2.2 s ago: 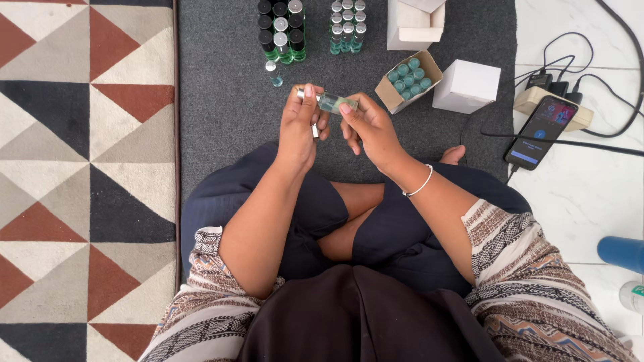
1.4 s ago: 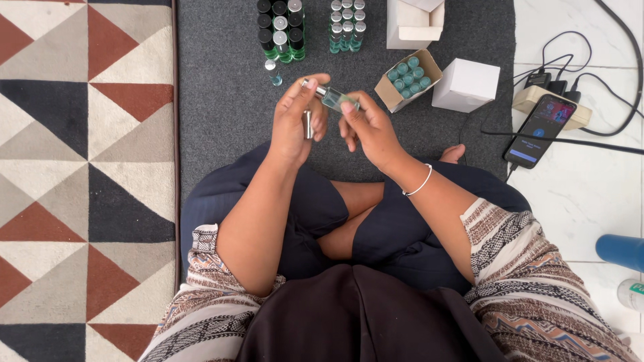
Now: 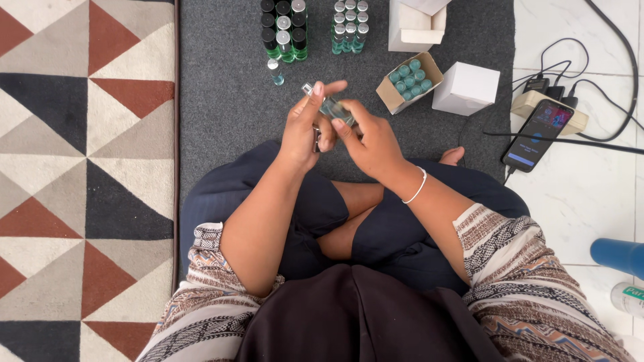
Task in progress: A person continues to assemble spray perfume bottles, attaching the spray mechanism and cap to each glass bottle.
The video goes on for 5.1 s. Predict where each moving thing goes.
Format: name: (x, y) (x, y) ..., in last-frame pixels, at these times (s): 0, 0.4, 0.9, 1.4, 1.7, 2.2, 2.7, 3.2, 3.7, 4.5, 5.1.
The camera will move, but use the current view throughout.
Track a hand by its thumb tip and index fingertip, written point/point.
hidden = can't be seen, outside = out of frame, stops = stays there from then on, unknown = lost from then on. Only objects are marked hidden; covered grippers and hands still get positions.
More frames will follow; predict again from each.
left hand: (318, 88)/(344, 84) (325, 86)/(349, 84) (324, 82)/(336, 88) (324, 85)/(341, 85) (328, 86)/(343, 84) (324, 84)/(339, 87) (330, 88)/(343, 85) (326, 84)/(332, 86) (327, 84)/(338, 86) (321, 79)/(328, 89) (320, 81)/(337, 83)
right hand: (339, 119)/(335, 108) (357, 101)/(343, 133) (334, 120)/(335, 116) (357, 103)/(341, 131) (356, 101)/(337, 136) (339, 119)/(338, 126) (360, 96)/(348, 133) (343, 111)/(338, 108) (360, 96)/(343, 135) (343, 110)/(336, 106) (362, 97)/(343, 134)

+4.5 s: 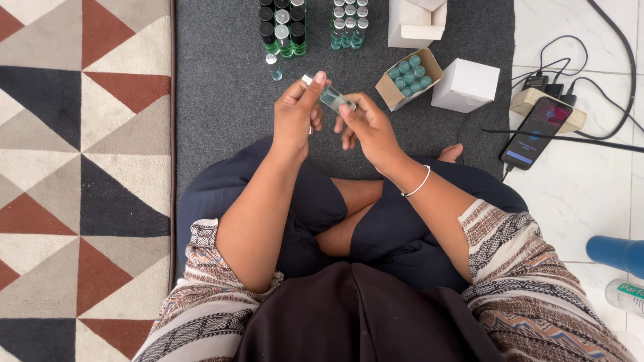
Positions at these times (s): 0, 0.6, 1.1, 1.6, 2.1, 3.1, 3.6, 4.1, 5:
clear glass perfume bottle with silver sprayer: (330, 96) (337, 98) (337, 94) (336, 94) (340, 98) (346, 110) (350, 113) (328, 99) (331, 101)
left hand: (321, 75)/(329, 84) (321, 76)/(338, 78) (333, 85)/(337, 84) (330, 80)/(335, 78) (335, 84)/(343, 79) (354, 97)/(349, 105) (353, 101)/(351, 107) (323, 78)/(330, 88) (330, 84)/(329, 84)
right hand: (344, 106)/(337, 102) (363, 93)/(343, 130) (358, 95)/(346, 92) (352, 99)/(343, 101) (358, 92)/(340, 110) (364, 99)/(352, 149) (374, 92)/(369, 157) (337, 113)/(331, 139) (338, 115)/(331, 90)

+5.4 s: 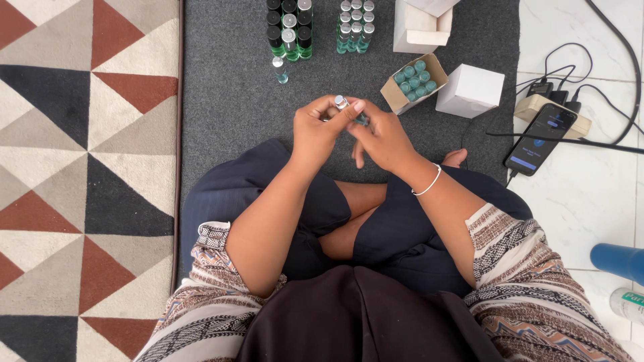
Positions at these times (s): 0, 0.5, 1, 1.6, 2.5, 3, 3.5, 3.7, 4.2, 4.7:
left hand: (358, 106)/(353, 101) (373, 117)/(367, 108) (341, 95)/(341, 104) (345, 89)/(350, 98) (343, 92)/(352, 101) (341, 92)/(351, 97) (342, 90)/(348, 91) (341, 88)/(345, 94) (344, 94)/(341, 105) (353, 95)/(351, 100)
right hand: (347, 123)/(340, 108) (370, 108)/(358, 153) (358, 108)/(353, 124) (340, 125)/(345, 111) (343, 119)/(353, 75) (346, 118)/(351, 76) (345, 117)/(352, 79) (345, 117)/(352, 82) (340, 123)/(353, 82) (342, 123)/(347, 87)

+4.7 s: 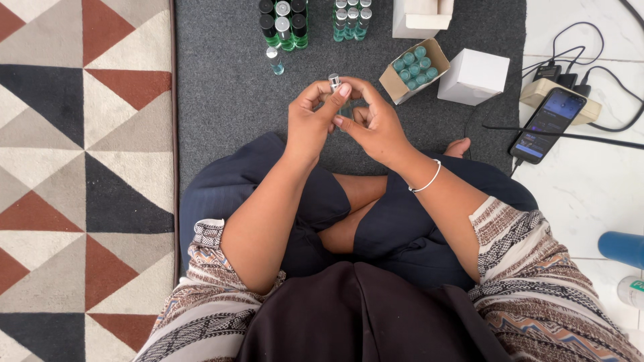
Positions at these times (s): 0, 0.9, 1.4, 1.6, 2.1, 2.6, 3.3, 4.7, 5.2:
left hand: (347, 86)/(346, 91) (348, 92)/(353, 96) (348, 92)/(347, 96) (345, 90)/(341, 96) (344, 89)/(336, 96) (343, 90)/(328, 96) (358, 97)/(338, 109) (335, 83)/(335, 82) (338, 84)/(340, 80)
right hand: (336, 115)/(341, 78) (337, 121)/(333, 72) (339, 119)/(336, 72) (336, 117)/(334, 71) (340, 118)/(337, 79) (332, 125)/(337, 83) (343, 127)/(339, 75) (339, 109)/(345, 97) (354, 93)/(340, 105)

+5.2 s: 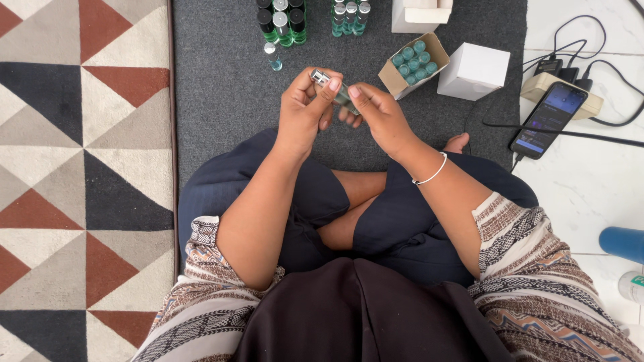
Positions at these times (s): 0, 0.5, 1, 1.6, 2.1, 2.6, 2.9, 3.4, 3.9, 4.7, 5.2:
clear glass perfume bottle with silver sprayer: (337, 92) (343, 97) (344, 98) (343, 103) (339, 97) (329, 96) (332, 96) (336, 100) (339, 105) (330, 95) (332, 93)
left hand: (336, 80)/(339, 76) (348, 90)/(343, 96) (348, 90)/(342, 81) (348, 87)/(344, 86) (333, 77)/(330, 83) (327, 72)/(331, 83) (333, 79)/(337, 85) (341, 85)/(339, 92) (344, 93)/(339, 93) (332, 80)/(328, 87) (325, 77)/(320, 95)
right hand: (353, 89)/(339, 102) (338, 108)/(344, 90) (343, 114)/(348, 98) (344, 106)/(333, 107) (332, 118)/(334, 88) (332, 114)/(333, 103) (340, 107)/(332, 113) (331, 112)/(330, 115) (340, 188)/(326, 170) (341, 108)/(338, 87) (332, 113)/(335, 96)

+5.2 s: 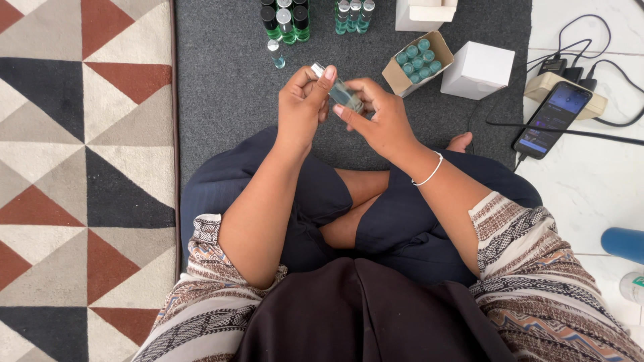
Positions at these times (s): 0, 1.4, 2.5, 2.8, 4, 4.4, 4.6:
left hand: (330, 73)/(324, 92) (335, 73)/(319, 94) (340, 76)/(338, 79) (335, 73)/(319, 92) (340, 84)/(349, 87) (337, 78)/(343, 81) (343, 81)/(350, 87)
right hand: (336, 109)/(340, 92) (339, 103)/(340, 100) (349, 93)/(351, 79) (340, 104)/(362, 96) (348, 111)/(372, 111) (336, 110)/(363, 110) (336, 118)/(368, 115)

